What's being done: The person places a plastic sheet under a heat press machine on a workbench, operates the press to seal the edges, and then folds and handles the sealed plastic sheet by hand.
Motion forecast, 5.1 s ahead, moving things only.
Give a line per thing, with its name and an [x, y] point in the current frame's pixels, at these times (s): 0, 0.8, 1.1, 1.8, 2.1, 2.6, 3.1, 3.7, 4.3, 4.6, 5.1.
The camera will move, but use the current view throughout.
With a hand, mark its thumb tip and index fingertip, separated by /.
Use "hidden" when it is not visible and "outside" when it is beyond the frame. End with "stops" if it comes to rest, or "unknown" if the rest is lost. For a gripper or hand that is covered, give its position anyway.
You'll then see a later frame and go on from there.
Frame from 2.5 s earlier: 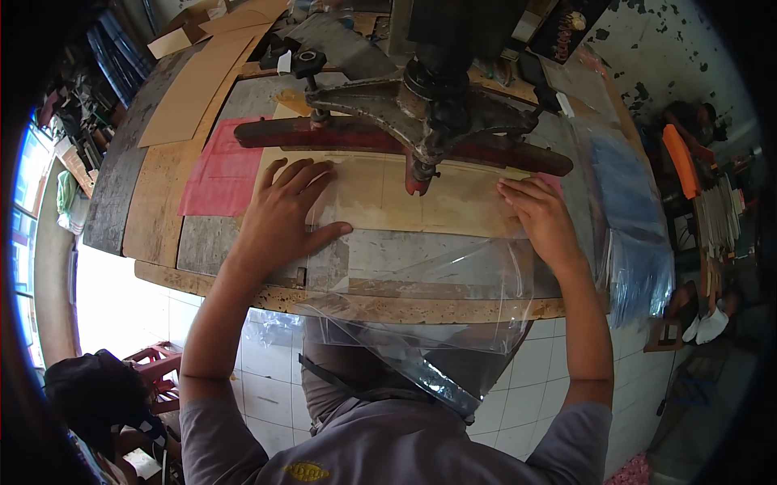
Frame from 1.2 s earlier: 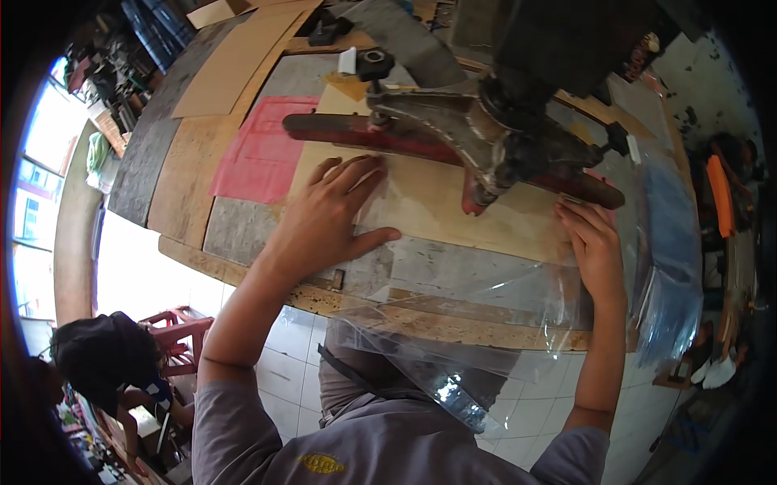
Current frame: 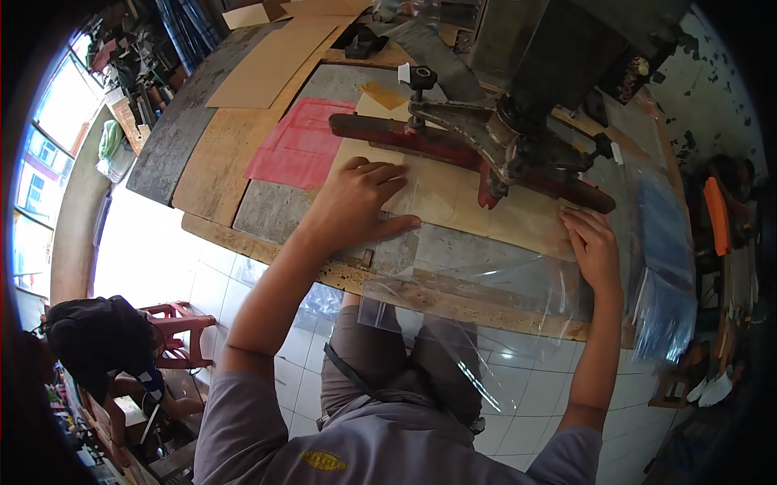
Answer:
left hand: [411, 218]/[402, 182] [325, 285]/[293, 258] [325, 285]/[294, 261] stops
right hand: [572, 225]/[567, 212] [578, 345]/[603, 323] stops

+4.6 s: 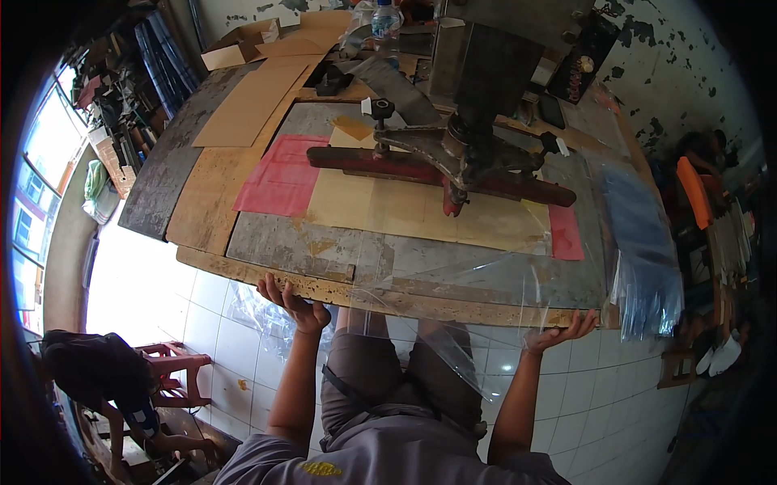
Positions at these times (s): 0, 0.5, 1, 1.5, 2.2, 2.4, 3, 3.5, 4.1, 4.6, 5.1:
clear plastic sheet: [450, 274] [450, 274] [450, 274] [450, 274] [450, 274] [450, 274] [452, 271] [454, 277] [455, 289] [444, 313] [442, 311]
right hand: [557, 333]/[579, 308] [558, 333]/[580, 309] [558, 331]/[580, 309] [557, 333]/[579, 309] [560, 331]/[580, 308] [567, 330]/[577, 306] [534, 227]/[531, 213] [537, 229]/[540, 224] [560, 249]/[557, 251] [561, 280]/[559, 278] [558, 283]/[559, 278]

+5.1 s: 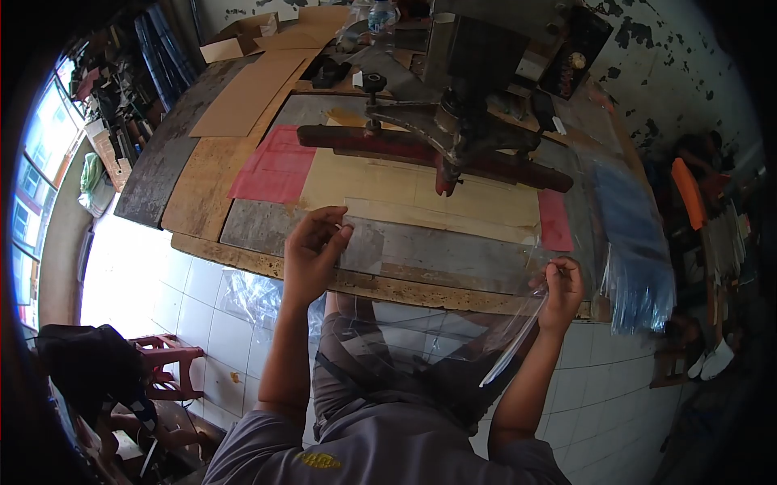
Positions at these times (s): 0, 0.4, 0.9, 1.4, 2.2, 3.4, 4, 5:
clear plastic sheet: [435, 296] [435, 300] [433, 310] [416, 326] [415, 334] [438, 366] [442, 368] [445, 309]
left hand: [348, 231]/[343, 209] [353, 237]/[345, 209] [452, 378]/[457, 338] [423, 341]/[447, 342] [402, 374]/[404, 327] [432, 363]/[443, 349] [408, 337]/[402, 324] [378, 240]/[374, 214]
right hand: [552, 267]/[552, 262] [551, 266]/[553, 261] [528, 287]/[531, 284] [474, 330]/[486, 323] [463, 351]/[467, 321] [446, 379]/[462, 344] [487, 326]/[496, 317] [546, 250]/[539, 250]

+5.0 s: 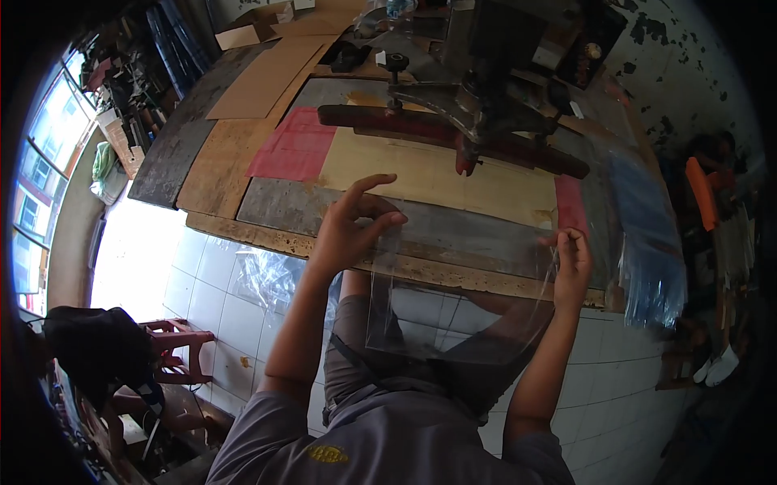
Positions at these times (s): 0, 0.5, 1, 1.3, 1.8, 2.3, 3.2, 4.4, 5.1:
clear plastic sheet: [461, 291] [461, 286] [461, 286] [464, 283] [464, 281] [465, 284] [463, 288] [451, 309] [449, 283]
left hand: [398, 216]/[395, 190] [390, 213]/[391, 188] [388, 211]/[391, 189] [389, 211]/[390, 188] [390, 211]/[391, 189] [389, 212]/[389, 188] [388, 210]/[389, 194] [348, 242]/[349, 236] [364, 204]/[355, 192]
right hand: [563, 233]/[557, 233] [563, 232]/[556, 230] [563, 236]/[560, 233] [564, 237]/[560, 233] [565, 235]/[558, 236] [566, 235]/[559, 237] [564, 239]/[557, 240] [565, 280]/[561, 275] [556, 233]/[553, 237]

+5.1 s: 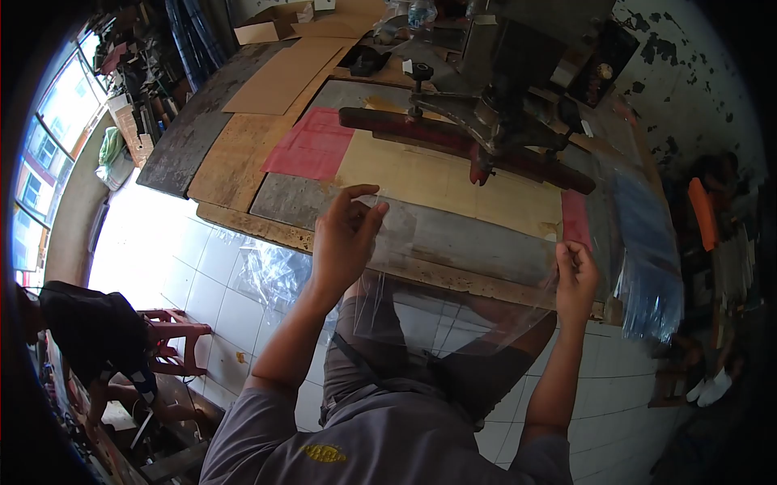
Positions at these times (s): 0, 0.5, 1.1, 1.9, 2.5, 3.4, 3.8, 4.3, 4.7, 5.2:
clear plastic sheet: [459, 286] [463, 272] [462, 264] [457, 263] [462, 246] [467, 253] [473, 258] [475, 270] [476, 270] [458, 266]
left hand: [382, 206]/[374, 194] [392, 176]/[384, 153] [391, 180]/[385, 154] [397, 174]/[388, 170] [402, 163]/[386, 163] [401, 164]/[379, 174] [360, 190]/[339, 213] [349, 201]/[326, 226] [353, 203]/[328, 226] [387, 179]/[365, 186]
right hand: [562, 244]/[558, 248] [556, 211]/[553, 216] [565, 215]/[561, 215] [540, 208]/[543, 209] [542, 203]/[538, 197] [547, 211]/[546, 209] [574, 239]/[571, 239] [591, 254]/[583, 253] [595, 247]/[581, 248] [542, 207]/[542, 214]

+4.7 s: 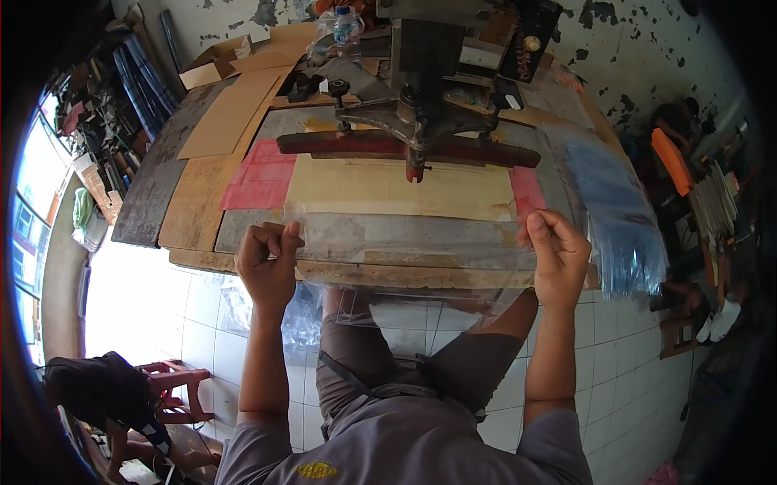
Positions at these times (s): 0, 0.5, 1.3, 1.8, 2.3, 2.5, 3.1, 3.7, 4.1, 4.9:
clear plastic sheet: [413, 264] [410, 265] [405, 243] [410, 236] stops
left hand: [293, 225]/[275, 250] [327, 196]/[308, 207] [337, 179]/[323, 179] [339, 174]/[321, 180] stops
right hand: [533, 216]/[521, 221] [486, 190]/[488, 197] [476, 182]/[478, 181] [484, 188]/[478, 179] [487, 181]/[481, 174] stops

